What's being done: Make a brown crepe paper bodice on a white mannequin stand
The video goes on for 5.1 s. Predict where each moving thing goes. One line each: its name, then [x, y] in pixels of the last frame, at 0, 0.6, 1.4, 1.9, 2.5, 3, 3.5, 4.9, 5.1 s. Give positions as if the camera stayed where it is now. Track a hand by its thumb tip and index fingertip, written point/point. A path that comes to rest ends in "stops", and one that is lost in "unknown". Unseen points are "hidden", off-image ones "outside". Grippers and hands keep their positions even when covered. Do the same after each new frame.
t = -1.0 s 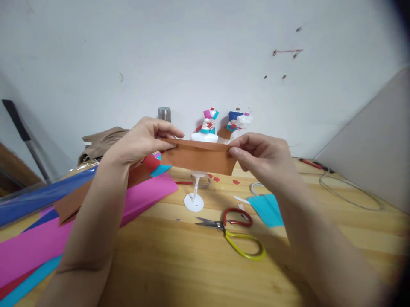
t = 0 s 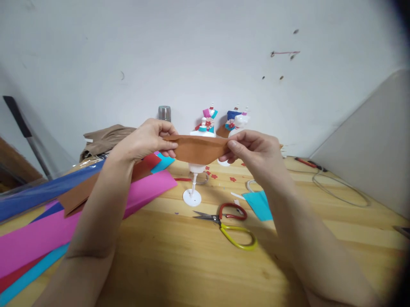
small brown crepe paper piece: [199, 149] [199, 146] [200, 149] [200, 147] [201, 146] [201, 148] [202, 148] [206, 144] [205, 144]
left hand: [179, 148]/[177, 144] [176, 146]/[175, 145] [180, 153]/[174, 150] [186, 157]/[186, 150] [193, 156]/[194, 147] [196, 157]/[199, 145] [198, 158]/[200, 147] [202, 153]/[199, 144] [202, 152]/[200, 143]
right hand: [223, 141]/[228, 147] [221, 154]/[223, 145] [216, 151]/[224, 153] [208, 156]/[217, 153] [206, 156]/[211, 154] [203, 157]/[211, 156] [205, 156]/[213, 157] [209, 152]/[217, 147] unknown

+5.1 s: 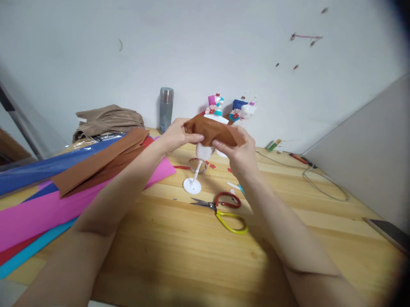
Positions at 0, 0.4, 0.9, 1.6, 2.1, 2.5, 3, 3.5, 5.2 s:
left hand: [207, 139]/[205, 130] [208, 140]/[207, 130] [209, 139]/[206, 129] [212, 137]/[212, 127] [212, 136]/[208, 124] [213, 138]/[212, 124] [209, 137]/[209, 131] [209, 137]/[209, 129] [217, 142]/[216, 131]

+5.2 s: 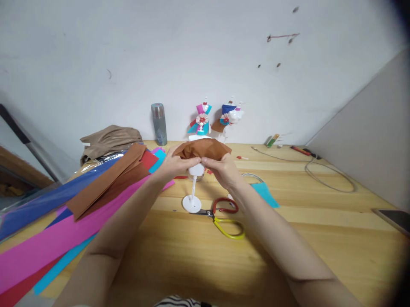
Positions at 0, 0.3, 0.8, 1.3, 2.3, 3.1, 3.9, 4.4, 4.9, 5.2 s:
small brown crepe paper piece: [202, 149] [202, 146] [207, 141] [204, 144] [202, 145] [203, 145] [204, 144] [211, 140] [208, 146] [202, 145]
white mini mannequin stand: [197, 170] [198, 169] [204, 162] [202, 165] [199, 167] [200, 167] [200, 166] [204, 159] [200, 161] [199, 161]
left hand: [202, 158]/[203, 146] [202, 158]/[201, 146] [195, 150]/[192, 138] [198, 151]/[188, 156] [197, 152]/[185, 159] [197, 151]/[185, 159] [202, 151]/[185, 160] [196, 157]/[188, 166] [200, 154]/[198, 154] [201, 155]/[196, 154]
right hand: [198, 158]/[198, 146] [200, 156]/[200, 144] [208, 151]/[207, 136] [205, 153]/[204, 140] [202, 154]/[202, 145] [203, 153]/[203, 148] [204, 153]/[203, 143] [208, 149]/[213, 143] [202, 153]/[204, 144] [205, 154]/[211, 153]

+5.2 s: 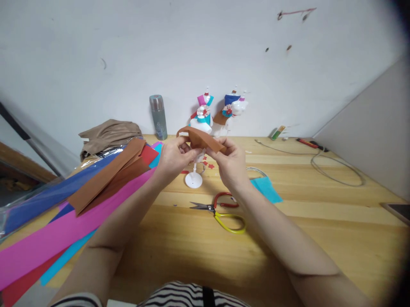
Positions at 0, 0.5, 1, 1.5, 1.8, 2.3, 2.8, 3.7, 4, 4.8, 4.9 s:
small brown crepe paper piece: [202, 140] [201, 140] [201, 142] [201, 143] [202, 143] [204, 149] [203, 147] [199, 151] stops
white mini mannequin stand: [199, 156] [198, 157] [202, 163] [199, 164] [198, 163] [198, 166] [199, 163] [194, 167] stops
left hand: [201, 150]/[195, 149] [200, 151]/[194, 149] [202, 155]/[197, 153] [202, 155]/[191, 156] [203, 155]/[189, 157] [201, 159]/[190, 162] [188, 148]/[183, 142] [178, 142]/[195, 133] [178, 140]/[195, 134] stops
right hand: [205, 149]/[212, 147] [204, 149]/[203, 149] [203, 151]/[205, 151] [199, 151]/[200, 147] [202, 151]/[202, 139] [201, 157]/[203, 139] [205, 152]/[203, 137] [212, 148]/[208, 140] [221, 147]/[212, 144] [220, 144]/[214, 142] [220, 145]/[214, 141]

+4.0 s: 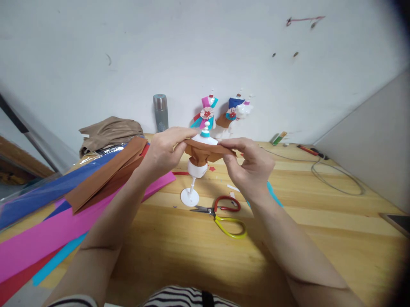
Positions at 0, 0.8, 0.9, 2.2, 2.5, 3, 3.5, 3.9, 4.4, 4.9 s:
small brown crepe paper piece: [204, 153] [203, 153] [203, 153] [204, 154] [203, 152] [203, 152] [206, 158] [202, 165] [213, 132] [202, 137]
white mini mannequin stand: [197, 169] [196, 170] [196, 170] [198, 170] [197, 169] [199, 170] [200, 174] [198, 177] [212, 151] [209, 157]
left hand: [183, 141]/[201, 136] [182, 137]/[198, 135] [182, 137]/[198, 135] [183, 140]/[200, 136] [182, 140]/[198, 136] [186, 142]/[202, 136] [195, 147]/[200, 118] [195, 145]/[196, 125] [203, 150]/[202, 152] [183, 134]/[187, 136]
right hand: [227, 151]/[218, 147] [226, 147]/[220, 145] [226, 148]/[220, 144] [219, 152]/[215, 148] [218, 149]/[216, 146] [212, 150]/[210, 144] [201, 162]/[189, 152] [207, 175]/[186, 166] [202, 151]/[210, 148] [198, 164]/[197, 146]

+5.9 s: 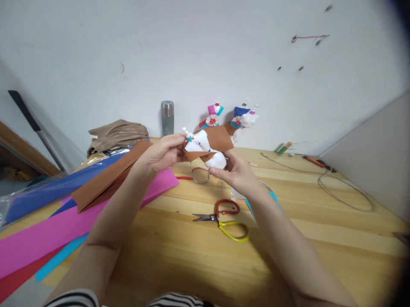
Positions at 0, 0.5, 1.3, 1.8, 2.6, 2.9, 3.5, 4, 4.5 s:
small brown crepe paper piece: [209, 144] [211, 141] [211, 141] [209, 144] [196, 199] [198, 244] [206, 245] [198, 242] [197, 241]
white mini mannequin stand: [217, 161] [218, 159] [220, 157] [222, 156] [215, 208] [217, 242] [226, 246] [220, 242] [216, 241]
left hand: [190, 139]/[192, 141] [190, 134]/[195, 140] [189, 137]/[189, 132] [186, 132]/[185, 128] [176, 158]/[178, 165] [196, 206]/[194, 209] [199, 235]/[194, 233] [193, 239]/[182, 234] [186, 228]/[181, 231]
right hand: [205, 168]/[206, 151] [206, 166]/[209, 149] [207, 163]/[211, 151] [209, 161]/[214, 144] [208, 220]/[207, 204] [216, 259]/[210, 241] [225, 264]/[219, 249] [216, 256]/[218, 250] [205, 236]/[207, 235]

